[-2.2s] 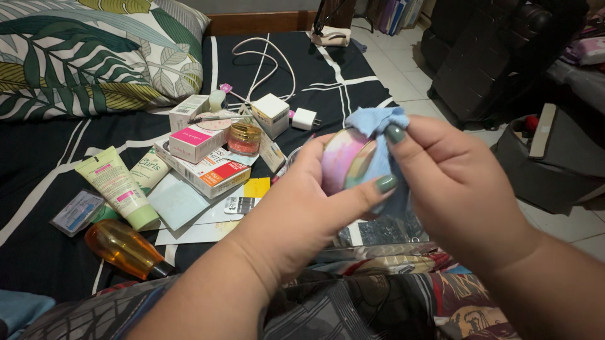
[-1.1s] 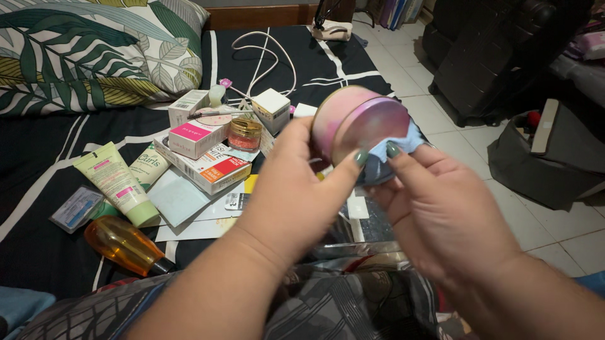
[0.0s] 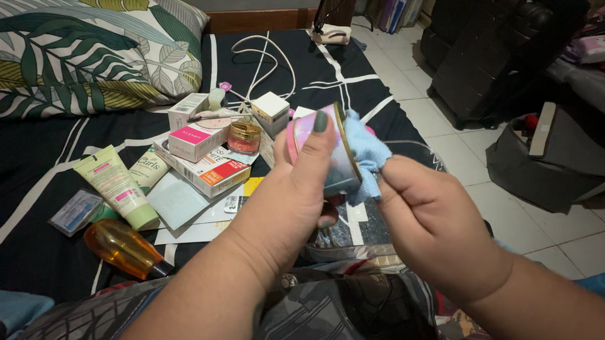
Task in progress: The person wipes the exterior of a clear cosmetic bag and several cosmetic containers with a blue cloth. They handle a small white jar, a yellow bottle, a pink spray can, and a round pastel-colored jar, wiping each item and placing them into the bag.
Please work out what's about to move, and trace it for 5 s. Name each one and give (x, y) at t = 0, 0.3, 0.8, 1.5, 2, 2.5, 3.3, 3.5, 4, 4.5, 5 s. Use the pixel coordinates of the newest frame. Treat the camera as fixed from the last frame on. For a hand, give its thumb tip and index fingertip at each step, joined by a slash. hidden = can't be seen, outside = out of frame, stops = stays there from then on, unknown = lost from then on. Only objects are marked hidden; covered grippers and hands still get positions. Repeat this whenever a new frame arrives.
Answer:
round pastel-colored jar: (324, 151) (325, 150) (331, 140) (363, 161) (342, 151) (416, 174) (380, 185) (389, 178) (419, 163) (422, 157) (410, 170)
blue cloth: (365, 156) (372, 160) (382, 166) (413, 146) (395, 175) (450, 185) (412, 195) (422, 189) (447, 181) (450, 176) (442, 185)
yellow bottle: hidden hidden hidden hidden hidden (323, 196) (316, 204) (315, 207) (310, 212) stops
translucent plastic cup: hidden hidden hidden hidden hidden (342, 177) (328, 181) (325, 182) (316, 185) (319, 182) (323, 178)
left hand: (324, 120)/(322, 128) (336, 129)/(308, 132) (361, 143)/(296, 114) (389, 191)/(338, 112) (364, 191)/(310, 121) (336, 217)/(324, 164) (335, 217)/(339, 192) (343, 212)/(344, 204) (368, 221)/(365, 212) (366, 180)/(366, 170) (314, 174)/(325, 143)
right hand: (371, 184)/(366, 203) (388, 206)/(361, 193) (411, 185)/(378, 174) (414, 148)/(392, 150) (411, 143)/(381, 149) (450, 150)/(434, 155) (411, 164)/(388, 171) (424, 161)/(398, 161) (449, 145)/(423, 147) (455, 141)/(425, 142) (442, 153)/(413, 154)

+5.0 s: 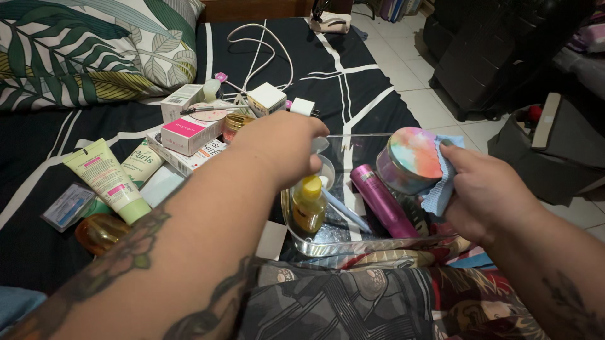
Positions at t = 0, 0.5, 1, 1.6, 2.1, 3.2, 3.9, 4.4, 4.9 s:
round pastel-colored jar: (410, 161) (368, 185) (361, 201) (353, 200) (353, 206) stops
blue cloth: (442, 178) (402, 188) (389, 183) (370, 174) (402, 170) (416, 152) (386, 131) (386, 131) (391, 130)
pink spray can: (383, 201) (383, 201) (383, 201) (383, 201) (383, 201) (388, 169) (359, 152) (359, 149) (365, 135)
translucent plastic cup: (321, 171) (322, 172) (321, 173) (321, 173) (321, 174) (309, 164) stops
left hand: (313, 167)/(323, 135) (298, 165)/(327, 143) (292, 168)/(329, 142) (306, 170)/(326, 148) (304, 170)/(329, 153) unknown
right hand: (443, 144)/(413, 147) (396, 165)/(378, 175) (372, 174)/(368, 184) (372, 189)/(373, 181) (422, 164)/(405, 157) (403, 182)/(420, 151) (375, 152)/(373, 118) (376, 149)/(374, 108) (372, 146)/(376, 109)

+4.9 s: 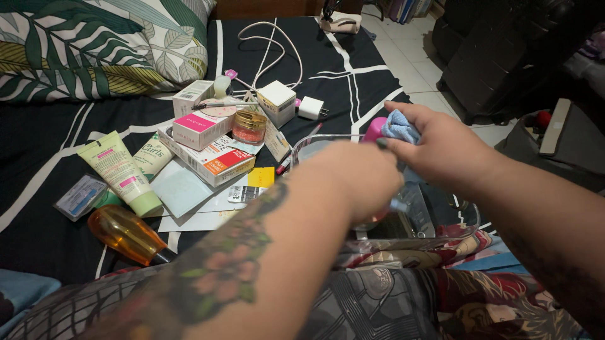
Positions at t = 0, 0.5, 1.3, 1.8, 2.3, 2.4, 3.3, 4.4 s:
blue cloth: (400, 128) (404, 134) (405, 138) (417, 128) (374, 177) (372, 172) (362, 166) (363, 158)
pink spray can: (375, 131) (370, 149) (367, 147) (377, 133) stops
yellow bottle: (313, 209) (313, 209) (313, 209) (313, 209) (313, 209) (313, 209) (322, 194) (324, 191)
blue-gray pen: hidden (323, 124) (341, 162) (339, 130) (365, 141) (367, 145) (350, 141) (357, 131)
right hand: (380, 144)/(385, 107) (380, 147)/(389, 114) (380, 154)/(391, 122) (397, 139)/(398, 122) (360, 170)/(354, 161) (362, 163)/(365, 158) (348, 161)/(354, 131) (351, 164)/(357, 134)

